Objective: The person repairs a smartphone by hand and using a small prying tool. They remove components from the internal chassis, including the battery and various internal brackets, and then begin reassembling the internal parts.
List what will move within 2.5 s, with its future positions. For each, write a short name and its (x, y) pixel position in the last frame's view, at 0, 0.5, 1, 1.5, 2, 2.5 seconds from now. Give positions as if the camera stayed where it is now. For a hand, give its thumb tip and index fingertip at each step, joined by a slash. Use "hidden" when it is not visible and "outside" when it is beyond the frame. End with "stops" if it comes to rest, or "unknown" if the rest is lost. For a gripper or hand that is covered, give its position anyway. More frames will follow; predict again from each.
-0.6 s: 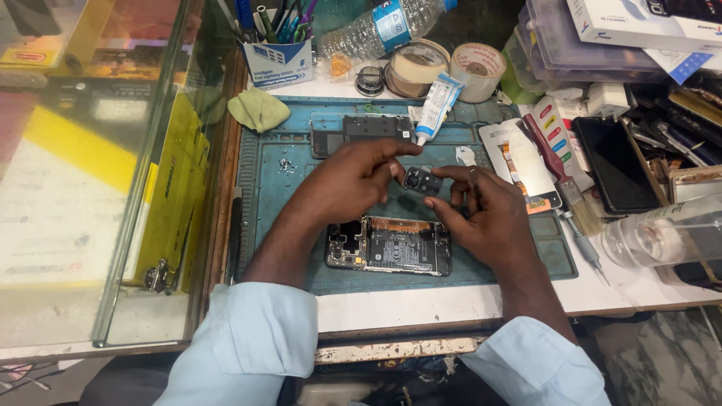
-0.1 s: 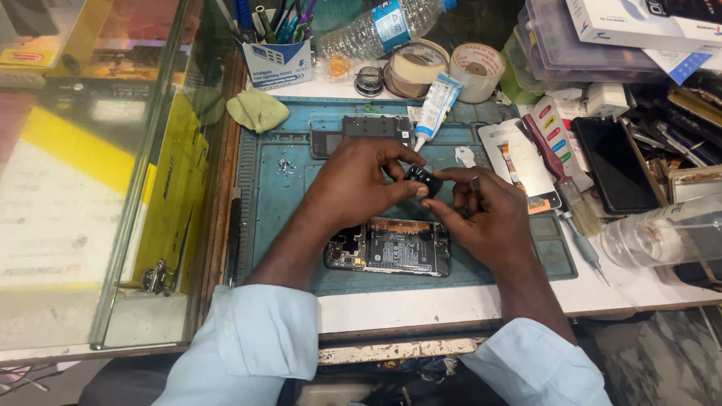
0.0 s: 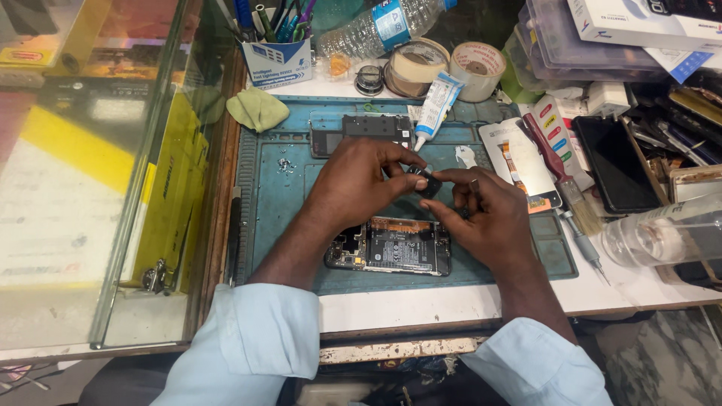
left hand: (420, 183)/(421, 166) (398, 163)/(415, 153) (409, 190)/(423, 155) (407, 190)/(423, 159) (409, 191)/(420, 159) (417, 187)/(425, 152)
right hand: (425, 208)/(437, 174) (427, 206)/(438, 172) (427, 204)/(439, 172) (428, 204)/(442, 172) (430, 201)/(449, 174) (435, 203)/(455, 177)

